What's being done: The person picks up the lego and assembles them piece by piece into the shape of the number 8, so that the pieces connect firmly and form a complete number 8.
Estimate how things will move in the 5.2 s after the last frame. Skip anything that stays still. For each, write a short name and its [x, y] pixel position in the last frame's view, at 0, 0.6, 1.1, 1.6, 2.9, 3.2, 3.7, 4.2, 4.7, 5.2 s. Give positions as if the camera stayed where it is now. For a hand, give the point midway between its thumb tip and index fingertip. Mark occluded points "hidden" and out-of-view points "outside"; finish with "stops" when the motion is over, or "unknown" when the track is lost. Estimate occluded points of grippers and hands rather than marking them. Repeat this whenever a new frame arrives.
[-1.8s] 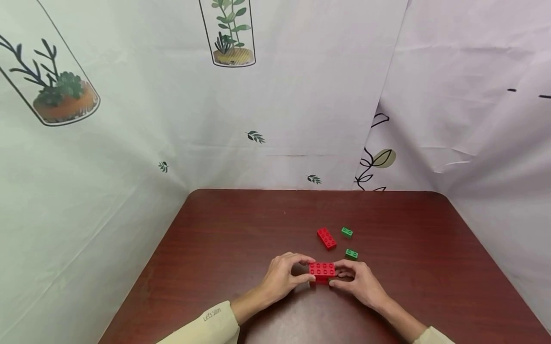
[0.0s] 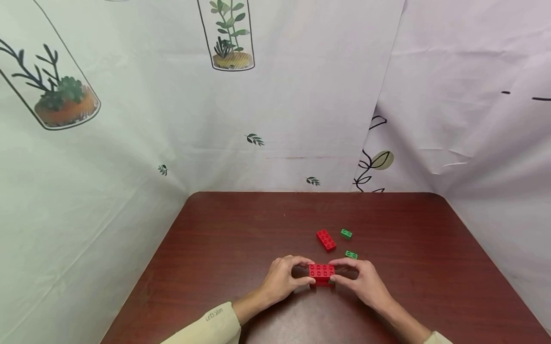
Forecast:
right hand: [327, 275] [327, 276] [327, 276] [327, 277] [325, 280] [332, 274] [350, 258] [352, 259] [349, 259] [344, 260]

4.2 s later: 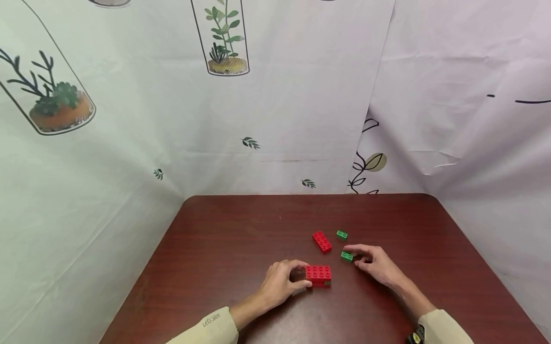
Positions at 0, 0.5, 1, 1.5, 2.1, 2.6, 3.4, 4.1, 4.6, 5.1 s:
small green lego brick: [347, 256] [347, 256] [342, 257] [340, 258] [340, 258] [339, 254] [330, 262] [329, 267] stops
right hand: [348, 259] [345, 259] [339, 261] [338, 263] [338, 262] [337, 258] [328, 266] [326, 273] stops

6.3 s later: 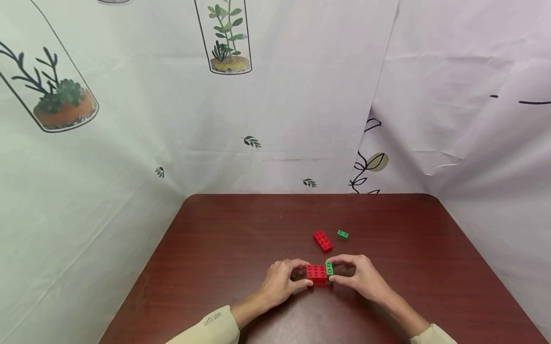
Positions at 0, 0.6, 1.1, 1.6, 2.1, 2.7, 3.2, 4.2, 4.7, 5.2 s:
small green lego brick: [343, 234] [343, 234] [343, 234] [343, 234] [342, 234] [342, 237] [341, 240] [331, 237] [322, 248] [313, 260]
right hand: [325, 275] [336, 261] [348, 237] [347, 231] [343, 235] [340, 240] [338, 244] [328, 242] [318, 252] [309, 265]

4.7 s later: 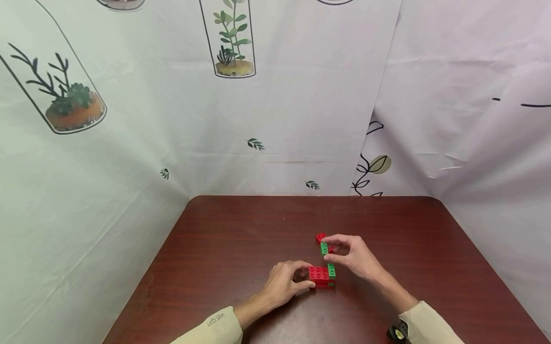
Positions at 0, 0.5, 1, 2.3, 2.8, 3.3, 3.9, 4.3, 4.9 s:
small green lego brick: [325, 248] [315, 261] [313, 268] stops
right hand: [321, 253] [312, 266] [308, 274] [307, 276] [307, 276] [307, 277] [308, 276] [316, 274] [332, 256]

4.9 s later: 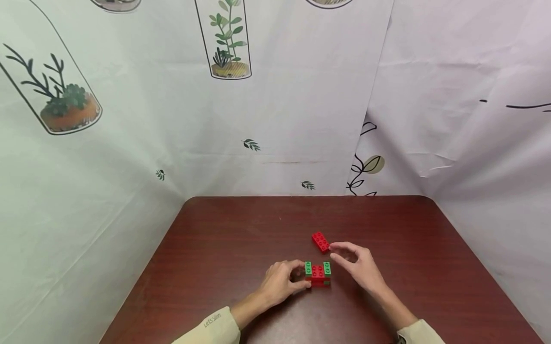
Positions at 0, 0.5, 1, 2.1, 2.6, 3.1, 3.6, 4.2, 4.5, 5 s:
red 2x4 lego brick: [321, 242] [321, 242] [321, 241] [320, 243] [319, 244] [319, 248] [322, 248] [325, 248] [324, 249] [322, 254]
left hand: [307, 281] [307, 282] [307, 281] [306, 282] [306, 282] [307, 282] [307, 283] [306, 273] [303, 265] [304, 258]
right hand: [328, 255] [327, 245] [323, 244] [321, 249] [320, 251] [322, 253] [325, 253] [329, 251] [328, 253] [326, 258]

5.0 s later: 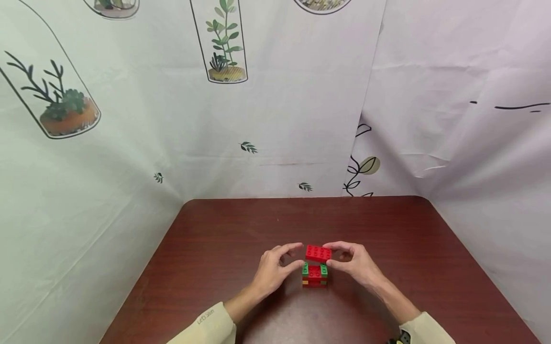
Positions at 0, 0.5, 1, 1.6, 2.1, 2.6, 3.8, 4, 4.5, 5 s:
red 2x4 lego brick: [319, 253] [317, 256] [316, 258] [315, 261] stops
left hand: [301, 258] [303, 259] [302, 260] [303, 264] [302, 267] [302, 268] [301, 269] [301, 270] [301, 270] [301, 265]
right hand: [323, 257] [321, 259] [320, 261] [322, 264] [321, 266] stops

